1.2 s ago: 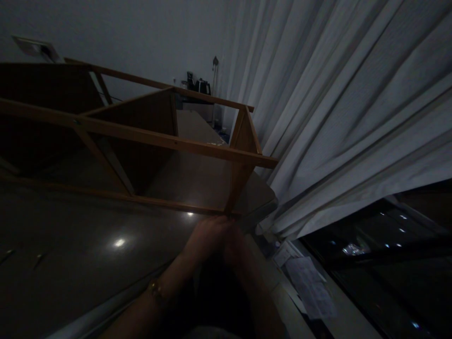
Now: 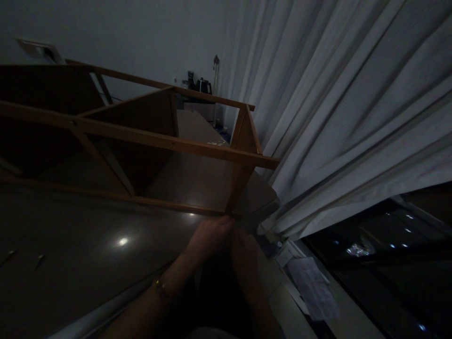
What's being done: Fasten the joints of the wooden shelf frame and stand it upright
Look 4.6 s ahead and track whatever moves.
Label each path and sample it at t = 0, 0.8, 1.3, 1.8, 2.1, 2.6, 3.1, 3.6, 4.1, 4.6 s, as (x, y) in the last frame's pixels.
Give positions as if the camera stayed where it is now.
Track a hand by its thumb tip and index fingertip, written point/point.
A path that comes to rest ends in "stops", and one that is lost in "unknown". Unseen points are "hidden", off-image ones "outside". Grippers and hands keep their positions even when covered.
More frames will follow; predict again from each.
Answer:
right hand: (234, 231)/(227, 238) (233, 235)/(226, 233) (232, 233)/(226, 234) (233, 235)/(227, 236) (233, 234)/(224, 240) (236, 234)/(233, 230) (232, 235)/(224, 234) (231, 232)/(228, 236) (232, 234)/(230, 238) (231, 230)/(224, 246)

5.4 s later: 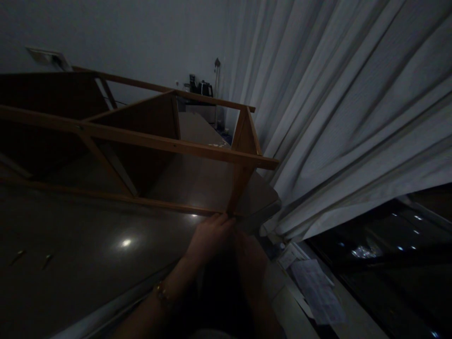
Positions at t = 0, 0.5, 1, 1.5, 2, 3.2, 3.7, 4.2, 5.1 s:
right hand: (236, 240)/(232, 231) (235, 234)/(226, 234) (232, 234)/(223, 243) (237, 237)/(231, 234) (237, 234)/(230, 239) (233, 241)/(226, 234) (234, 235)/(225, 237) (238, 236)/(237, 231) (241, 237)/(235, 231)

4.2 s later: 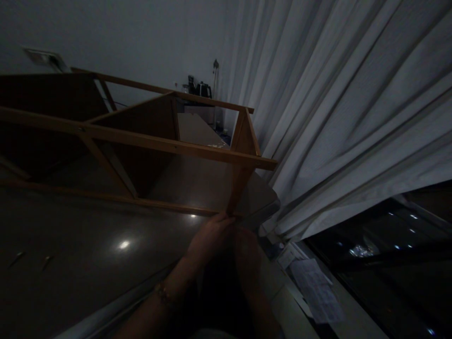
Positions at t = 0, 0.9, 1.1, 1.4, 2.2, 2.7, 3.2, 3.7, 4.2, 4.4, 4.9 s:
left hand: (231, 228)/(238, 222) (232, 225)/(237, 223) (229, 228)/(237, 223) (230, 229)/(239, 222) (228, 234)/(237, 226) (250, 205)/(261, 194) (248, 175)/(261, 170) (246, 162)/(261, 164) (248, 166)/(257, 145) (250, 161)/(262, 144) (260, 154)/(263, 148)
right hand: (237, 236)/(237, 231) (240, 236)/(235, 231) (236, 237)/(229, 232) (235, 239)/(228, 235) (236, 244)/(227, 239) (248, 229)/(239, 219) (252, 203)/(247, 196) (251, 192)/(248, 187) (253, 189)/(249, 181) (256, 188)/(251, 179) (263, 182)/(256, 174)

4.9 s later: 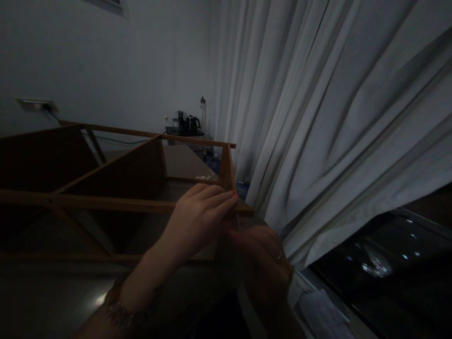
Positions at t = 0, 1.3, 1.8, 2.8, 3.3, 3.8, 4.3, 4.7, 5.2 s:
left hand: (237, 207)/(239, 198) (240, 211)/(239, 199) (238, 210)/(240, 198) (235, 208)/(240, 198) (241, 213)/(240, 198) (241, 215)/(239, 198) (239, 211)/(239, 198) stops
right hand: (240, 241)/(231, 236) (242, 241)/(228, 228) (233, 258)/(222, 247) (237, 237)/(221, 224) (241, 243)/(234, 231) (239, 240)/(220, 232) (228, 247)/(229, 234) (218, 242)/(221, 238) (221, 236)/(222, 234)

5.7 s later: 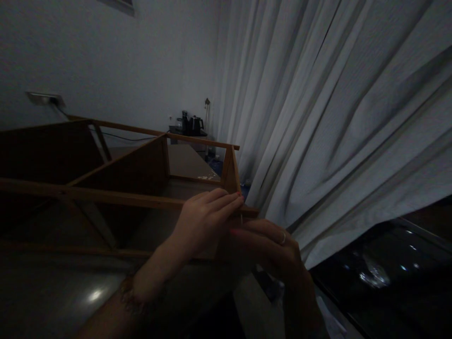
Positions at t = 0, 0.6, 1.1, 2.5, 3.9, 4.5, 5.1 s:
small metal hex key: (242, 219) (242, 217) (242, 220) (242, 220) (259, 269) hidden hidden
left hand: (242, 211)/(243, 200) (240, 211)/(243, 200) (241, 211)/(243, 200) (241, 210)/(243, 199) (243, 219)/(242, 192) outside outside
right hand: (246, 244)/(232, 234) (244, 235)/(230, 225) (240, 245)/(232, 232) (238, 229)/(238, 241) (272, 289)/(263, 290) unknown

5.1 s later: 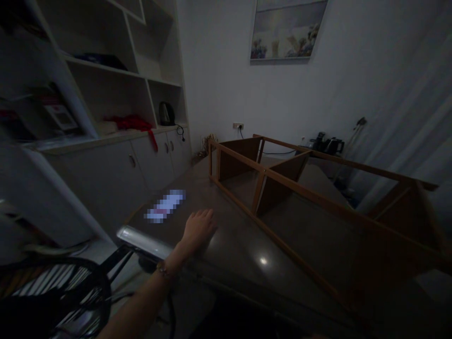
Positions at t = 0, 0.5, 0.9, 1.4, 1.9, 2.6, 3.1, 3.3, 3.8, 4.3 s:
left hand: (216, 220)/(213, 219) (230, 232)/(229, 238) (329, 314)/(322, 328) outside outside (367, 303)/(340, 273) (372, 305)/(348, 283) stops

